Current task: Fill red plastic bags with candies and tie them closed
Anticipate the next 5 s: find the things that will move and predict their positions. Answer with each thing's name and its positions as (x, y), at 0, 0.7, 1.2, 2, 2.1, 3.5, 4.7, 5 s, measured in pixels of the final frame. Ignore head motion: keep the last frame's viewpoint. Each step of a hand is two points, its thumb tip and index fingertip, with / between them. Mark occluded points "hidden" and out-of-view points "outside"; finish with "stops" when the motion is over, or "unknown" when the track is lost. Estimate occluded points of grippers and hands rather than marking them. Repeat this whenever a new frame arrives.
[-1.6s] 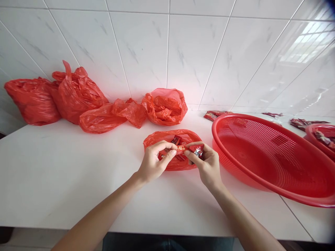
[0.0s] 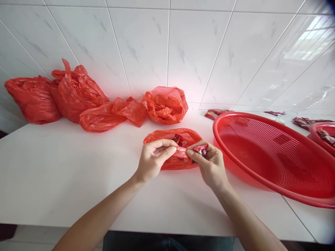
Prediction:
left hand: (176, 148)/(177, 148) (177, 150)/(178, 150) (177, 149)/(178, 150) (178, 154)/(180, 149) (177, 155)/(180, 148) (178, 154)/(179, 147) (175, 148)/(177, 146) (175, 148)/(177, 146)

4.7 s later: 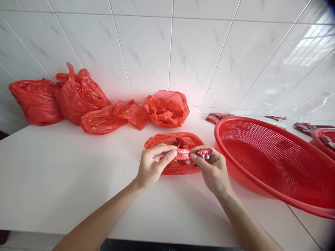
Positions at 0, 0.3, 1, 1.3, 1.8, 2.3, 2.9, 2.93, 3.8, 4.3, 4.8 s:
dark red and black candy: (204, 155) (204, 155) (205, 155) (207, 159) (206, 159) (205, 157) (203, 157) (203, 157) (203, 159) (205, 159) (202, 162)
left hand: (177, 153)/(179, 151) (177, 153)/(179, 151) (176, 153)/(178, 151) (176, 154)/(178, 151) (177, 157)/(178, 152) (178, 159)/(179, 151) (179, 159)/(180, 151) (179, 159)/(180, 151) (180, 159)/(181, 157) (178, 160)/(181, 160) (177, 154)/(177, 153)
right hand: (192, 156)/(194, 152) (192, 156)/(193, 152) (192, 156)/(193, 153) (192, 156)/(193, 154) (192, 156)/(193, 154) (191, 156)/(192, 153) (190, 156)/(190, 153) (190, 157)/(190, 153) (190, 157)/(190, 156) (191, 159)/(193, 158) (189, 161)/(188, 159)

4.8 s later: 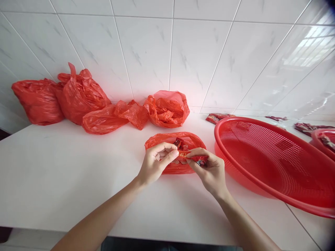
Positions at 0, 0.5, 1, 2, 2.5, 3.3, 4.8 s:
orange-red candy with gold print: (183, 155) (182, 155) (181, 154) (178, 158) (177, 160) hidden hidden
dark red and black candy: (202, 162) (201, 159) (200, 154) (206, 151) (196, 156) (197, 159) (199, 155)
left hand: (177, 153)/(177, 153) (180, 154)/(177, 153) (178, 152)/(176, 146) (180, 147)/(190, 146) (182, 148)/(187, 149) (174, 153)/(177, 152) (173, 156)/(175, 162)
right hand: (189, 160)/(188, 159) (187, 160)/(188, 158) (188, 155)/(191, 152) (196, 151)/(195, 148) (190, 158)/(187, 154) (184, 157)/(182, 153) (187, 155)/(188, 154)

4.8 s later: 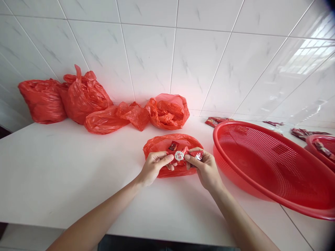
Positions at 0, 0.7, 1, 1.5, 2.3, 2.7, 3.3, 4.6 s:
red candy with round white label: (179, 155) (179, 157) (180, 155) (181, 153) (180, 155) (180, 155) (179, 155) (171, 144)
left hand: (173, 156)/(174, 163) (175, 157)/(176, 164) (175, 156)/(175, 163) (174, 155)/(174, 161) (172, 155)/(174, 152) (173, 155)/(174, 152) (173, 155)/(174, 151) (167, 150)/(164, 139)
right hand: (186, 156)/(187, 155) (186, 155)/(188, 156) (187, 154)/(189, 155) (189, 152)/(189, 153) (187, 153)/(188, 153) (187, 153)/(188, 153) (187, 154)/(188, 153) (199, 147)/(193, 148)

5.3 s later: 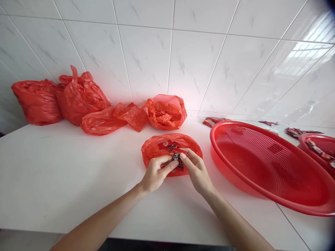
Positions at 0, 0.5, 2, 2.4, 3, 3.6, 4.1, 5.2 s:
dark red and black candy: (178, 160) (177, 160) (167, 156) (167, 156) (167, 156) (167, 156) hidden hidden
left hand: (178, 162)/(180, 166) (180, 163)/(180, 168) (161, 153)/(164, 151) (158, 165)/(163, 158) (154, 157)/(160, 139) (144, 144)/(153, 140) (136, 152)/(143, 144) (125, 124)/(119, 116)
right hand: (182, 154)/(177, 157) (183, 154)/(180, 161) (181, 155)/(182, 144) (186, 159)/(182, 151) (194, 151)/(189, 143) (193, 151)/(192, 143) (202, 146)/(197, 143) (235, 128)/(230, 132)

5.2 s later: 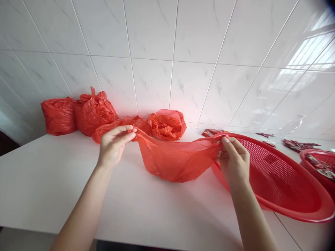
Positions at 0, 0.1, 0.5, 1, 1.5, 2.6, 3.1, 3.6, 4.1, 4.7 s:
red plastic bag with candies: (175, 159) (176, 158) (170, 178) (171, 182) (171, 184) (170, 176) (170, 177) (170, 179) (172, 172) (173, 174)
left hand: (135, 135)/(131, 128) (132, 131)/(128, 125) (143, 128)/(141, 120) (189, 148)/(192, 139) (186, 139)/(187, 143) (186, 141)/(187, 144) (191, 143)/(189, 152) (195, 145)/(193, 154) (187, 133)/(173, 146) (187, 143)/(186, 136)
right hand: (224, 139)/(221, 142) (231, 137)/(229, 142) (220, 140)/(211, 137) (192, 151)/(198, 141) (187, 157)/(192, 145) (190, 155)/(190, 156) (192, 154)/(191, 156) (189, 155)/(189, 156) (199, 153)/(199, 153) (192, 148)/(191, 134)

